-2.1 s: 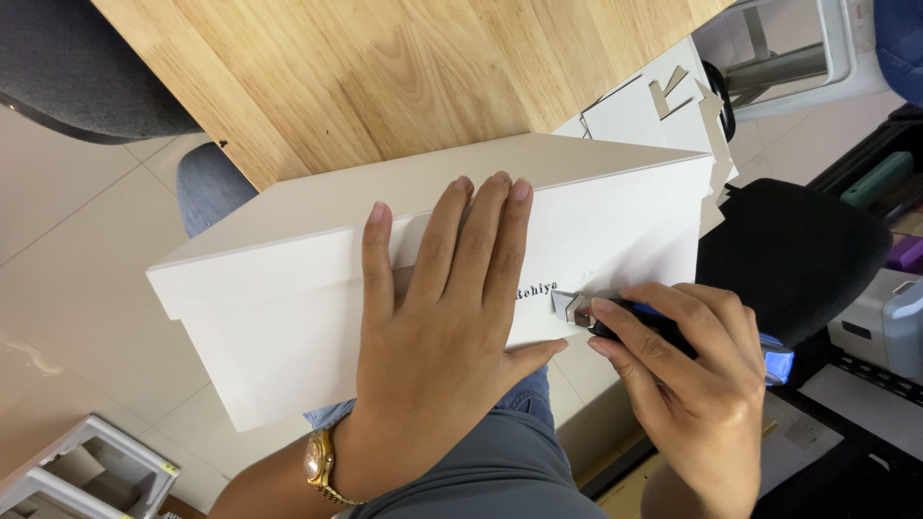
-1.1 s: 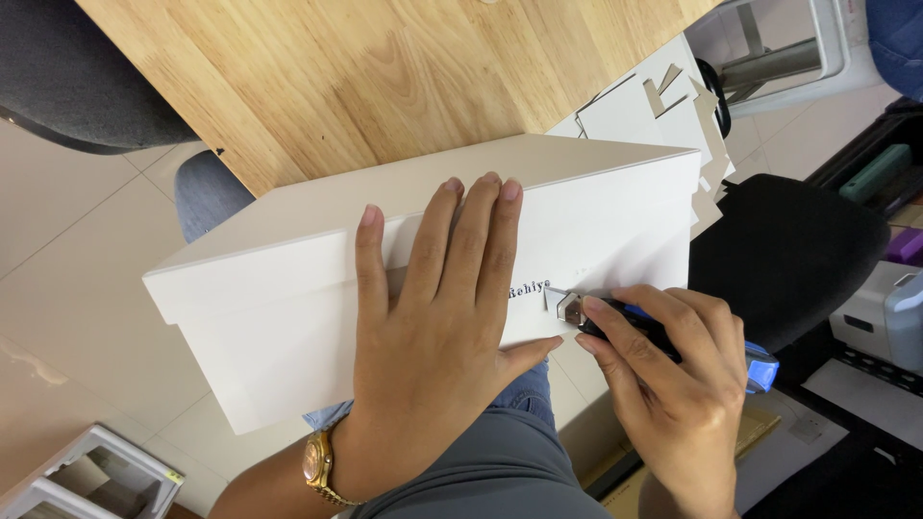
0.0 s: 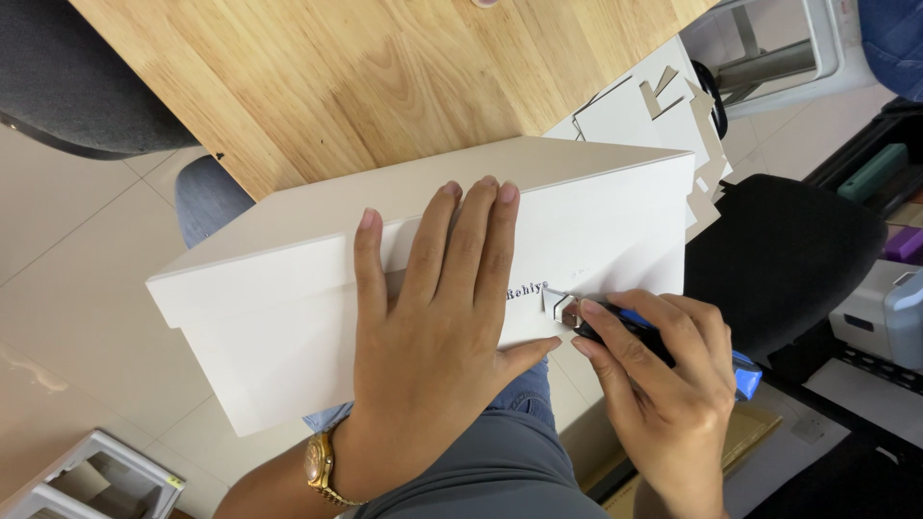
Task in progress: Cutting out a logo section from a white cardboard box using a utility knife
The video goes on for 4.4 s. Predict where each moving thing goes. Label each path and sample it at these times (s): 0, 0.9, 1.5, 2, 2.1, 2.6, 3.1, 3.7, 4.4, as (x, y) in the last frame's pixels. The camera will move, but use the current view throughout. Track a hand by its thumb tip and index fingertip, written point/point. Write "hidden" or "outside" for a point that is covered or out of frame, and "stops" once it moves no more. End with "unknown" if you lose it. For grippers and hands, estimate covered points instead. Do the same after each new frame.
blue and black utility knife: (645, 336) (648, 333) (649, 333) (649, 331) (650, 333) (653, 333) (651, 335) (660, 331) (721, 353)
white cardboard box with logo: (428, 283) (429, 282) (433, 279) (432, 279) (432, 280) (433, 278) (434, 277) (439, 275) (491, 280)
left hand: (549, 332)/(503, 185) (549, 336)/(503, 185) (547, 337)/(503, 187) (548, 336)/(505, 185) (546, 337)/(505, 187) (553, 334)/(501, 187) (556, 335)/(500, 188) (575, 320)/(500, 190) (565, 278)/(534, 295)
right hand: (580, 331)/(588, 304) (583, 331)/(589, 304) (585, 327)/(589, 301) (586, 325)/(595, 295) (589, 328)/(595, 298) (588, 331)/(594, 301) (587, 328)/(593, 301) (597, 325)/(605, 293) (681, 341)/(702, 325)

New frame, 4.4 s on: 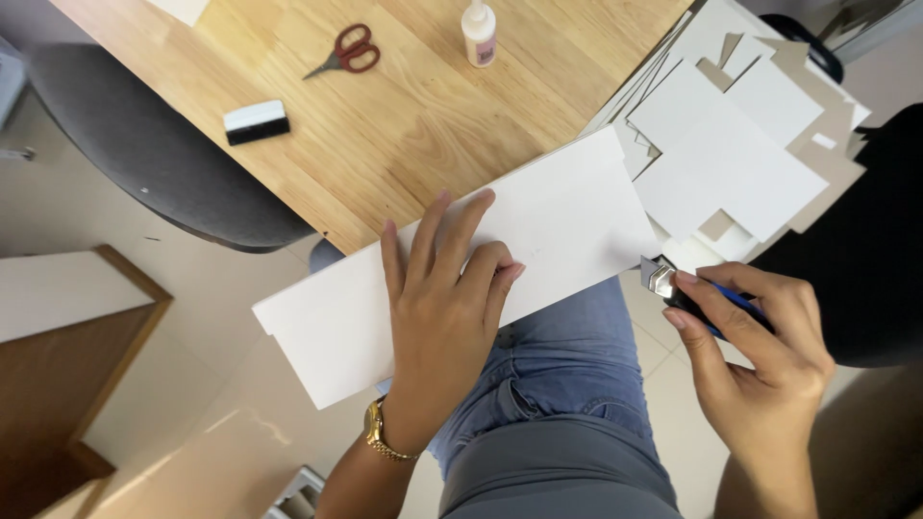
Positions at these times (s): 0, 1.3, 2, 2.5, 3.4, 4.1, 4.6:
blue and black utility knife: (714, 304) (743, 314) (743, 318) (745, 317) (737, 314) (726, 312) (708, 315)
left hand: (517, 257)/(496, 276) (499, 251)/(493, 259) (510, 263)/(504, 261) (488, 249)/(495, 257) (508, 255)/(506, 261) (412, 307)/(429, 298) (235, 398)/(276, 411)
right hand: (671, 300)/(684, 279) (689, 301)/(701, 282) (690, 304)/(701, 286) (693, 306)/(702, 288) (682, 303)/(695, 284) (678, 305)/(686, 282) (669, 294)/(678, 267)

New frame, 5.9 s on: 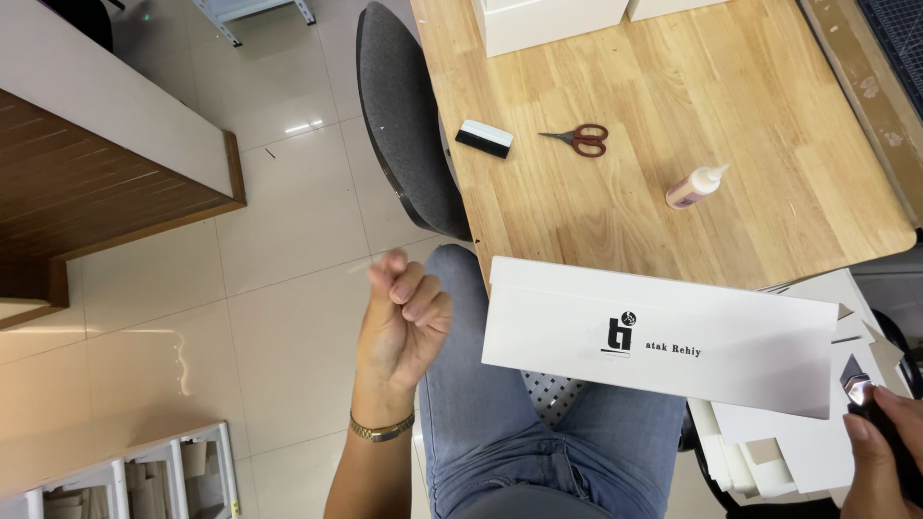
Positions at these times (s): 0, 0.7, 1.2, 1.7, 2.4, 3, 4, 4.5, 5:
blue and black utility knife: (887, 432) (883, 426) (880, 428) (828, 409) (779, 388) stops
white cardboard box with logo: (659, 336) (659, 336) (659, 336) (659, 336) (604, 324) stops
left hand: (372, 274)/(395, 263) (383, 279)/(343, 214) (349, 263)/(350, 241) (515, 259)/(503, 195) (687, 391)/(686, 260) stops
right hand: (851, 416)/(868, 391) (845, 413)/(862, 388) (842, 410)/(863, 387) (768, 392)/(775, 368) (731, 389)/(724, 362) stops

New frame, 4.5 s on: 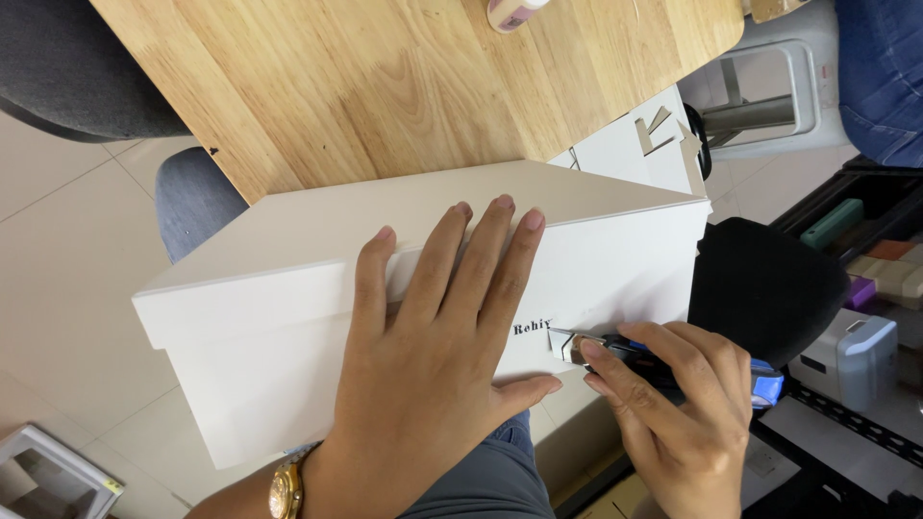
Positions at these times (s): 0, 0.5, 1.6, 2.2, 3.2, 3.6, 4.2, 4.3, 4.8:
blue and black utility knife: (653, 365) (652, 365) (646, 368) (647, 371) (647, 367) (647, 368) (643, 362) (654, 360) (666, 426)
white cardboard box with logo: (425, 310) (425, 309) (425, 308) (427, 309) (426, 310) (426, 310) (429, 308) (428, 308) (449, 337)
left hand: (551, 377)/(528, 215) (550, 377)/(528, 217) (553, 374)/(528, 215) (555, 372)/(528, 214) (553, 373)/(528, 215) (553, 366)/(527, 213) (553, 370)/(528, 211) (549, 370)/(527, 210) (595, 466)/(579, 363)
right hand: (595, 367)/(589, 343) (592, 363)/(588, 337) (589, 359)/(590, 336) (589, 357)/(590, 335) (590, 361)/(587, 337) (589, 358)/(585, 336) (587, 354)/(587, 330) (600, 353)/(597, 332) (595, 426)/(600, 417)

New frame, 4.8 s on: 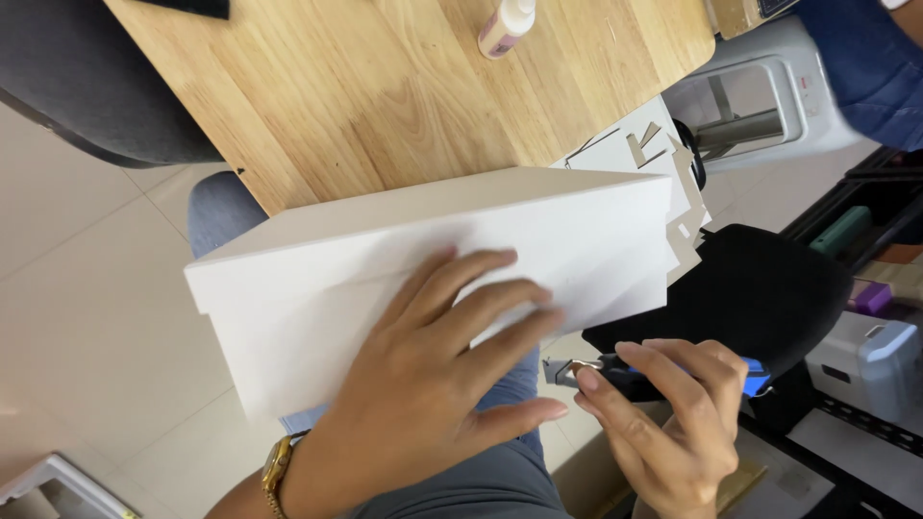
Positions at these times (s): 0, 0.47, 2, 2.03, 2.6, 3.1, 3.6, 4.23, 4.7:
blue and black utility knife: (642, 378) (652, 444) (661, 440) (661, 441) (679, 414) (674, 394) (660, 371) (631, 321) (626, 314)
white cardboard box with logo: (437, 281) (451, 330) (451, 330) (451, 330) (451, 330) (451, 330) (451, 330) (427, 300) (420, 291)
left hand: (570, 396)/(553, 310) (552, 458)/(558, 451) (542, 417)/(538, 453) (542, 415)/(536, 453) unknown
right hand: (580, 385)/(582, 373) (580, 446)/(586, 443) (584, 446)/(589, 427) (583, 446)/(589, 426) (615, 414)/(626, 393) (612, 386)/(619, 369) (607, 364)/(605, 351) (577, 331)/(566, 313) (573, 325)/(559, 309)

